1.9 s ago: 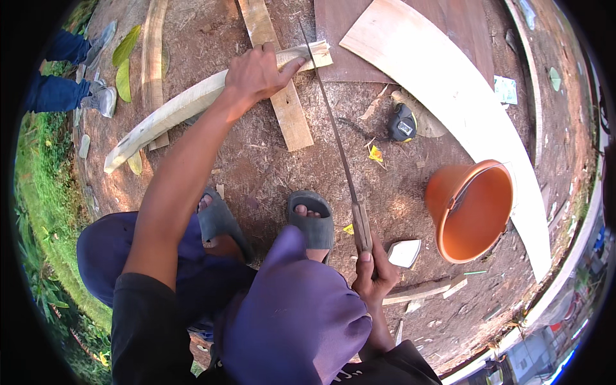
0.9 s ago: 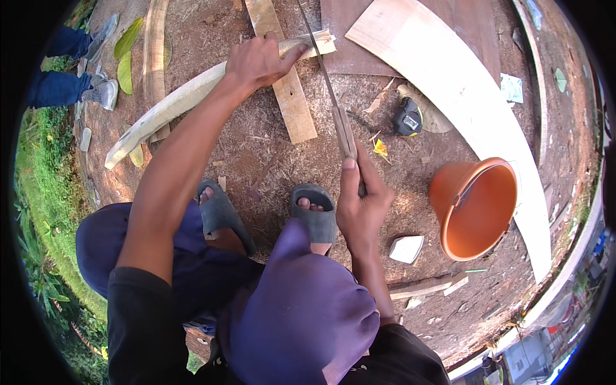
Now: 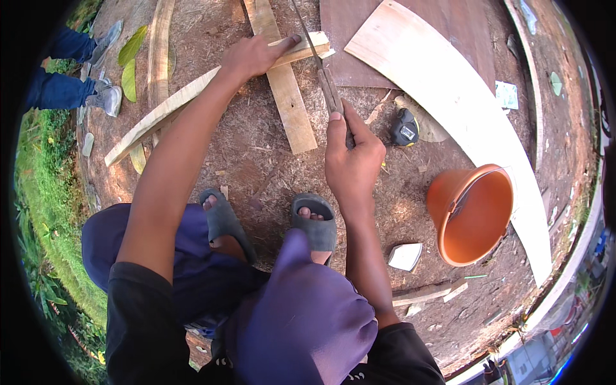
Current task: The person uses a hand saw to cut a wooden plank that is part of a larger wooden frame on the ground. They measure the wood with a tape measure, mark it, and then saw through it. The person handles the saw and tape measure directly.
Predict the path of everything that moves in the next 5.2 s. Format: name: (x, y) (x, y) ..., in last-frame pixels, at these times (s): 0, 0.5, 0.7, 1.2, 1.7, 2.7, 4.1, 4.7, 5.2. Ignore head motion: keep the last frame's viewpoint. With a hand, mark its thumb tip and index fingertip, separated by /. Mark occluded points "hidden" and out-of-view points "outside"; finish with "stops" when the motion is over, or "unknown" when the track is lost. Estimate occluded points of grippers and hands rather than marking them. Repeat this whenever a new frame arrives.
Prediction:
hand saw with wooden handle: (315, 53) (347, 137) (342, 132) (342, 159) (347, 161) (321, 85) (325, 120) (331, 127) (320, 73)
thick curved wooden plank: (206, 83) (204, 87) (202, 86) (207, 98) (207, 95) (207, 94) (206, 95) (213, 93) (214, 87)
left hand: (296, 42)/(258, 55) (301, 48)/(263, 73) (298, 46)/(262, 70) (303, 71)/(265, 84) (300, 66)/(264, 82) (302, 63)/(263, 80) (299, 64)/(262, 84) (300, 63)/(264, 80) (302, 57)/(264, 77)
right hand: (336, 115)/(345, 99) (376, 242)/(381, 217) (372, 235)/(378, 209) (366, 256)/(375, 228) (366, 255)/(371, 234) (341, 177)/(347, 157) (340, 191)/(347, 170) (346, 202)/(350, 181) (337, 158)/(344, 140)

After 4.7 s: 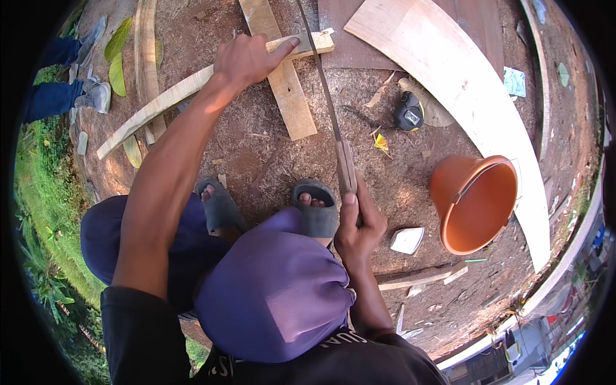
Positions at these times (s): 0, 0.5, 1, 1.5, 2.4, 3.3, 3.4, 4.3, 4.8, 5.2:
hand saw with wooden handle: (332, 112) (319, 54) (324, 95) (335, 157) (333, 124) (316, 52) (319, 72) (309, 44) (303, 13) (310, 30)
thick curved wooden plank: (203, 79) (204, 73) (202, 78) (199, 81) (201, 79) (206, 76) (205, 77) (193, 80) (190, 68) (195, 71)
left hand: (296, 42)/(258, 61) (298, 35)/(258, 58) (295, 36)/(256, 59) (291, 40)/(253, 63) (292, 38)/(255, 62) (293, 39)/(257, 60) (291, 41)/(256, 61) (300, 50)/(256, 55) (291, 25)/(258, 8) (296, 56)/(269, 27)
right hand: (349, 191)/(353, 168) (338, 145)/(345, 124) (342, 175)/(349, 154) (351, 226)/(356, 203) (350, 198)/(356, 174) (337, 145)/(341, 125) (336, 145)/(341, 125) (329, 109)/(336, 92) (331, 65)/(334, 56) (332, 97)/(336, 81)

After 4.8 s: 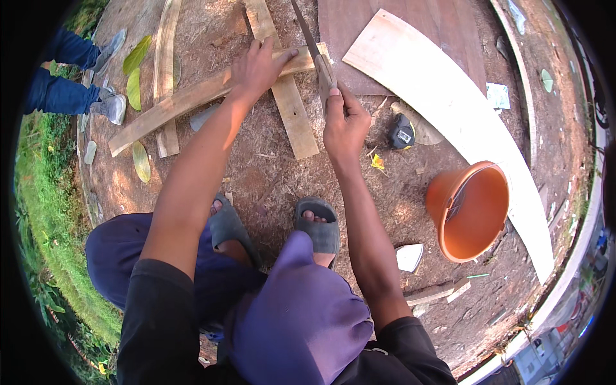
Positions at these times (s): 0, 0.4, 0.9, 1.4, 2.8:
hand saw with wooden handle: (312, 46) (317, 62) (348, 70) (328, 99) (324, 114)
left hand: (300, 57)/(272, 40) (304, 86)/(281, 59) (304, 66)/(281, 65) (301, 58)/(273, 77) (313, 66)/(288, 83)
right hand: (335, 91)/(337, 84) (335, 120)/(339, 106) (364, 145)/(370, 124) (340, 175)/(346, 155) (340, 193)/(344, 171)

